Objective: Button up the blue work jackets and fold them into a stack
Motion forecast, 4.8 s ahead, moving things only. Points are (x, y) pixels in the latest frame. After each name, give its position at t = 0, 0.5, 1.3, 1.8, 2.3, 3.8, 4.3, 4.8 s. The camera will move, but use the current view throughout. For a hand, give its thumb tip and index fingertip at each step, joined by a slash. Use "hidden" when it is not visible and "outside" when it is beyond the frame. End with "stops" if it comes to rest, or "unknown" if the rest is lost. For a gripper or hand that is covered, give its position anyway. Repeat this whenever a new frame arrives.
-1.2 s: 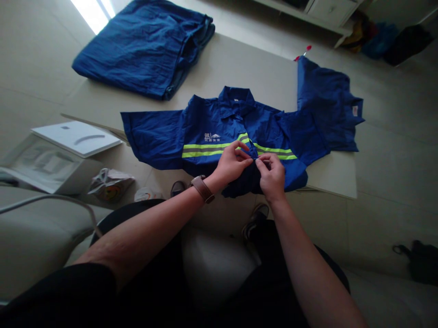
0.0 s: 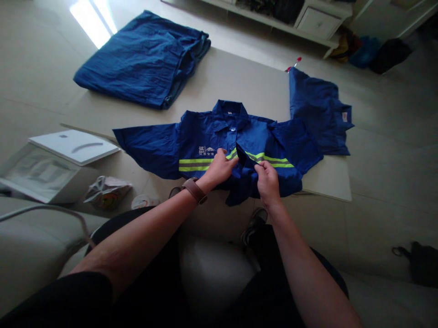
blue work jacket with reflective stripes: (233, 153) (234, 156) (238, 160) (240, 159) (241, 160) (247, 164) (248, 167) (249, 168)
left hand: (237, 159)/(229, 153) (238, 157)/(235, 155) (242, 164)/(239, 165) (242, 169)/(245, 172) (241, 167)/(244, 169) (244, 178)/(247, 172) (231, 167)/(232, 154) (233, 162)/(237, 160)
right hand: (256, 164)/(257, 172) (258, 165)/(261, 172) (253, 167)/(251, 167) (252, 165)/(252, 165) (253, 165)/(247, 166) (257, 170)/(254, 164) (257, 166)/(253, 163) (252, 165)/(249, 165)

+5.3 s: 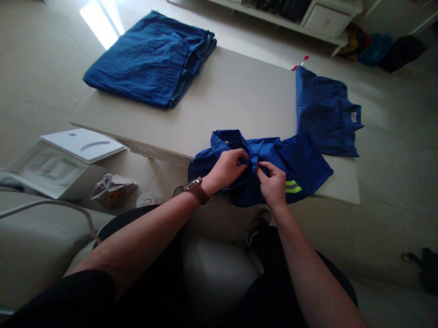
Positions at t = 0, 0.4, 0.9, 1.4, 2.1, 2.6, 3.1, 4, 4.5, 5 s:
blue work jacket with reflective stripes: (255, 169) (255, 170) (256, 170) (256, 170) (259, 171) outside hidden outside (277, 190) (252, 138)
left hand: (244, 167)/(249, 162) (244, 167)/(252, 166) (251, 171)/(251, 162) (250, 167)/(251, 155) (241, 149)/(237, 154) (295, 319)/(284, 294) unknown
right hand: (255, 166)/(253, 165) (255, 168)/(252, 166) (256, 169)/(251, 169) (257, 165)/(259, 170) (267, 161)/(267, 170) unknown

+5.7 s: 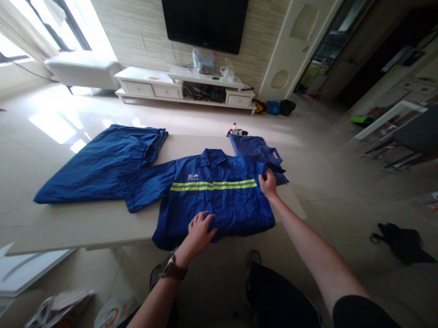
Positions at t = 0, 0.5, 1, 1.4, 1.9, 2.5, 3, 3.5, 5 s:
blue work jacket with reflective stripes: (213, 197) (213, 195) (212, 196) (213, 196) (218, 196) (217, 199) (223, 218) (229, 236) (214, 202)
left hand: (213, 229)/(214, 217) (206, 225)/(207, 214) (139, 205)/(139, 204) (163, 181)/(163, 180) (189, 204)/(191, 194) (171, 236)/(164, 235) (168, 256)/(166, 248) (144, 315)/(146, 299) (163, 231)/(158, 233)
right hand: (260, 177)/(260, 175) (242, 195)/(239, 191) (287, 231)/(288, 225) (301, 245)/(301, 243) (287, 246)/(286, 244) (262, 239)/(260, 231) (289, 247)/(283, 239) (320, 260)/(315, 242) unknown

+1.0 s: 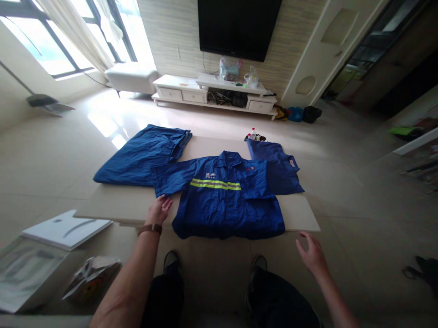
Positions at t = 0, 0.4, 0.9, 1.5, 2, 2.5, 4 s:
blue work jacket with reflective stripes: (226, 195) (227, 195) (232, 195) (230, 198) (235, 215) (239, 230) (227, 200)
left hand: (165, 193)/(165, 193) (186, 176)/(186, 175) (205, 199)/(207, 190) (188, 224)/(182, 222) (186, 238)/(185, 232) (168, 276)/(168, 266) (182, 218)/(178, 219)
right hand: (298, 239)/(299, 234) (312, 256)/(312, 255) (296, 255)/(296, 254) (271, 243)/(269, 236) (297, 254)/(292, 246) (328, 270)/(326, 253) unknown

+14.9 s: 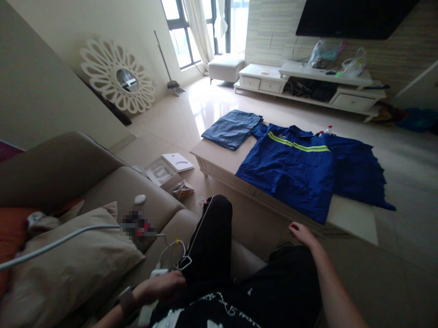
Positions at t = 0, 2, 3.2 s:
blue work jacket with reflective stripes: (291, 169) (291, 169) (288, 159)
left hand: (183, 270)/(178, 275) (166, 179)/(169, 174) (279, 190)/(279, 185)
right hand: (289, 228)/(288, 231) (290, 229)/(287, 231) (283, 203)/(280, 202)

